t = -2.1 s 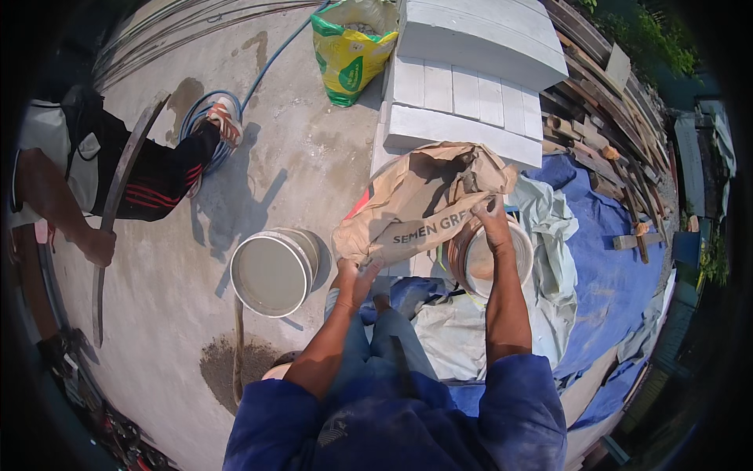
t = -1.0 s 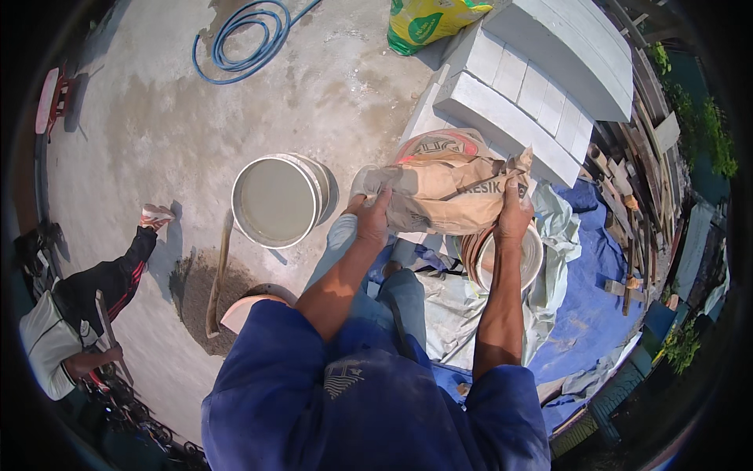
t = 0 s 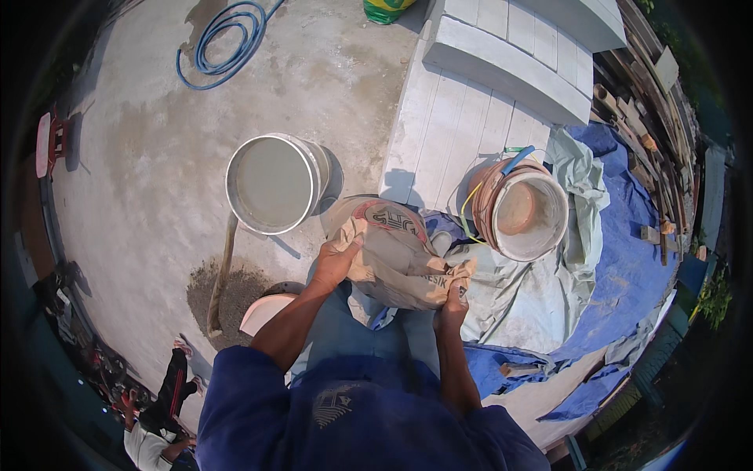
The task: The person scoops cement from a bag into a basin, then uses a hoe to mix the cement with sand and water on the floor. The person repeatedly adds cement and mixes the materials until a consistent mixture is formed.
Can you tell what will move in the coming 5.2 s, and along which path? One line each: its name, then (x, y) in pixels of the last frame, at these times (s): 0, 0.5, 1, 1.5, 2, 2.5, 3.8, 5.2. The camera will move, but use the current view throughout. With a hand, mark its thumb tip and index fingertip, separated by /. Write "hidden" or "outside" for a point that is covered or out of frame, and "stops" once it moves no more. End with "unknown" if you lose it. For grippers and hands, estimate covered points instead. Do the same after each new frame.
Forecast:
brown paper cement bag: (391, 250) (404, 244) (405, 252) (392, 264) (406, 266) stops
wooden-handled hoe: (225, 265) (225, 265) (225, 265) (225, 265) (225, 265) (214, 275) (292, 289) (309, 254)
left hand: (358, 239)/(362, 238) (376, 225)/(375, 223) (383, 245)/(359, 241) (355, 303)/(348, 286) (246, 329)/(272, 314) (202, 309)/(205, 309) (166, 235)/(168, 232) (205, 275)/(207, 256)
right hand: (458, 279)/(452, 273) (459, 272)/(452, 268) (490, 294)/(484, 286) (451, 259)/(451, 249) (498, 297)/(503, 276) (437, 365)/(441, 353) (321, 337)/(328, 332) (377, 255)/(381, 264)

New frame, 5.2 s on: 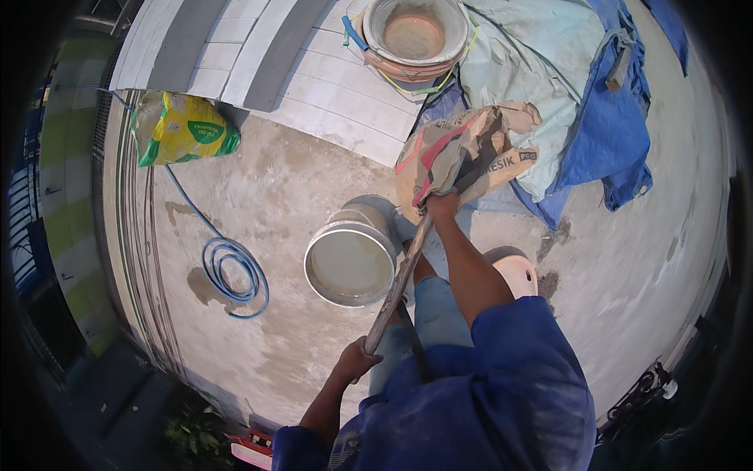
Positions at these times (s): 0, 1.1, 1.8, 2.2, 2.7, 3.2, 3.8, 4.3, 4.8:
wooden-handled hoe: (414, 253) (416, 258) (441, 247) (553, 294) (486, 371) (446, 320) (460, 336) (474, 364) (495, 394)
left hand: (382, 358)/(371, 348) (405, 446)/(400, 396) unknown
right hand: (431, 187)/(444, 185) (422, 191)/(422, 193) (481, 150)/(473, 148) (551, 197)/(538, 189) (540, 315)/(538, 312) (478, 313)/(476, 316) (485, 339)/(485, 338) (484, 367)/(490, 364) (481, 392)/(492, 391)

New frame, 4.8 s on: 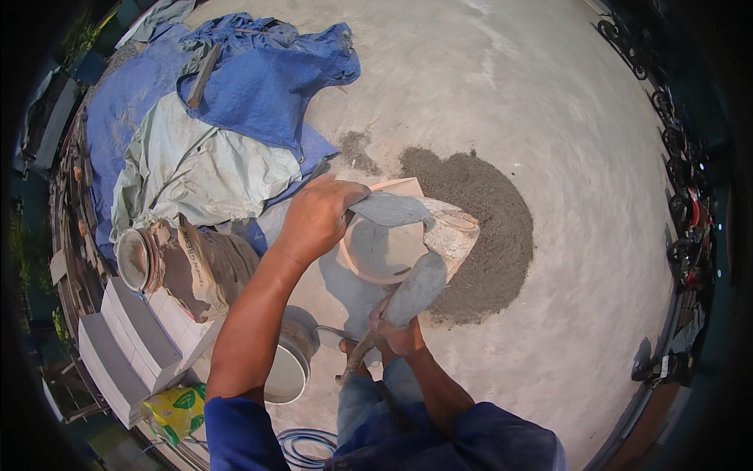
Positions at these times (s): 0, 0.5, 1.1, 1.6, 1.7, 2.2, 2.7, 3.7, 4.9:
wooden-handled hoe: (406, 300) (419, 287) (386, 291) (378, 304) (385, 308) (353, 284) (215, 311) (236, 312) (253, 326)
left hand: (346, 210)/(363, 189) (347, 202)/(359, 176) (305, 252)/(358, 234) (333, 287)/(351, 273) (344, 295)/(355, 281) (272, 325)/(276, 296) (304, 387)/(292, 383) (283, 386)/(283, 383) (293, 390)/(303, 393)
right hand: (373, 324)/(380, 309) (387, 310)/(393, 302) (390, 305)/(401, 283) (390, 317)/(396, 298) (391, 320)/(397, 302) (356, 313)/(354, 297) (197, 327)/(198, 319) (221, 300)/(222, 301) (247, 305)/(249, 305)

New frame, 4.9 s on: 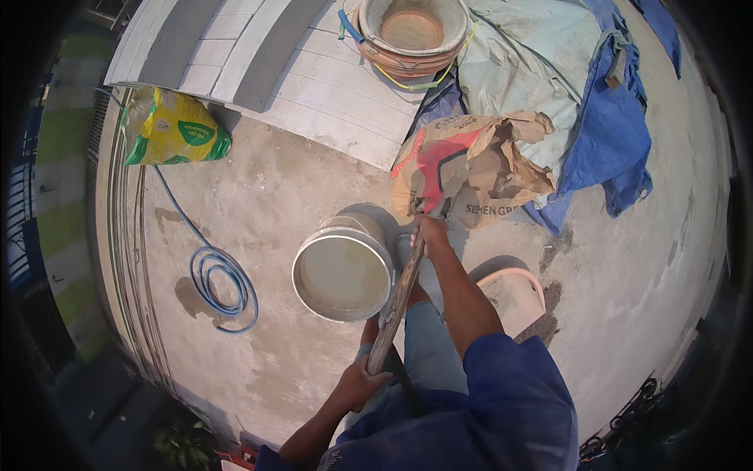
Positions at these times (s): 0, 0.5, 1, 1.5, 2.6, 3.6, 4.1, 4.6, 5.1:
wooden-handled hoe: (412, 265) (438, 261) (486, 265) (525, 258) (525, 443) (484, 350) (446, 370) (457, 320) (455, 312)
left hand: (392, 381)/(375, 369) (415, 429)/(406, 381) outside/(568, 431) unknown
right hand: (419, 225)/(420, 229) (428, 202)/(429, 207) (469, 160)/(468, 165) (498, 126)/(488, 126) (574, 343)/(569, 339) (502, 343)/(497, 346) (483, 344)/(481, 347) (459, 320)/(458, 320) (382, 326)/(386, 322)

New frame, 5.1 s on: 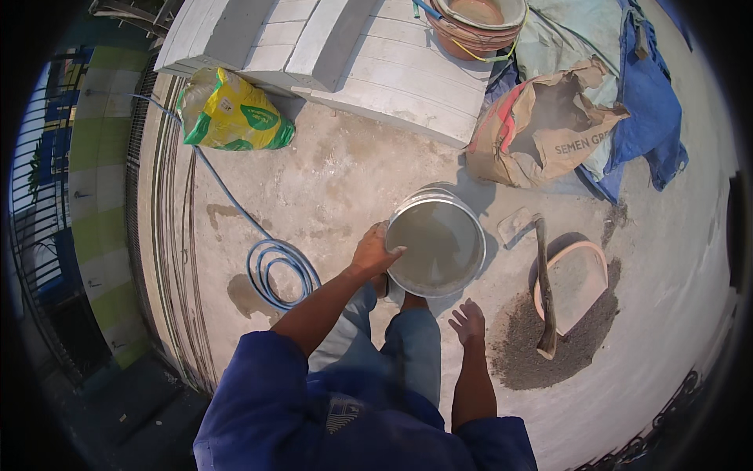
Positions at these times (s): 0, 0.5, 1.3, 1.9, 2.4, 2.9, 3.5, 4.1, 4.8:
white bucket of water: (434, 245) (436, 255) (425, 246) (403, 209) (381, 172) (382, 160) stops
left hand: (403, 250)/(387, 224) (443, 221)/(454, 209) (430, 206)/(436, 191) (365, 194)/(362, 176) (347, 153)/(350, 141) (384, 143)/(389, 124) (518, 169)/(518, 169) (539, 189)/(530, 158) (553, 218)/(556, 214)
right hand: (470, 302)/(470, 302) (442, 292)/(453, 289) (447, 284)/(458, 276) (450, 215)/(455, 198) (426, 182)/(436, 165) (541, 151)/(542, 127) (576, 186)/(572, 189) (587, 156)/(603, 170) (586, 201)/(592, 197)

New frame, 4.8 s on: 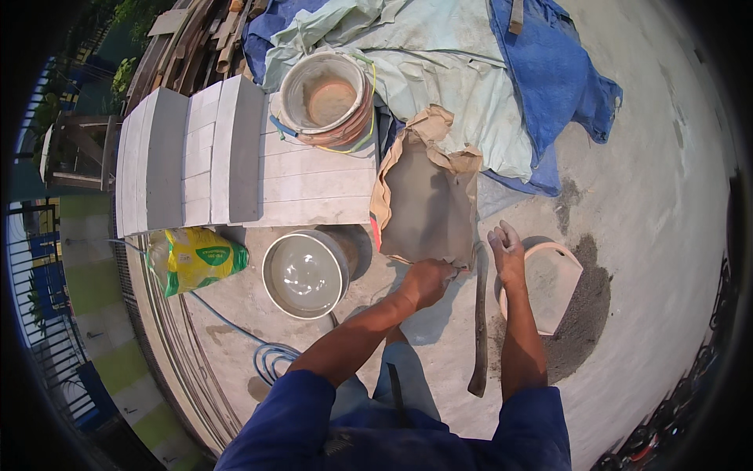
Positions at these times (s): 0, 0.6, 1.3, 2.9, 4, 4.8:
wooden-handled hoe: (480, 312) (466, 326) outside (369, 277) (344, 308) hidden
left hand: (448, 279)/(451, 273) (439, 390)/(434, 358) (312, 399)/(312, 386) (370, 363)/(364, 355) (354, 397)/(346, 381) (289, 458)/(355, 412)
right hand: (487, 240)/(499, 227) (445, 328)/(449, 330) (431, 335)/(433, 335) (402, 239)/(410, 237) (400, 248)/(402, 249) (428, 198)/(430, 198)

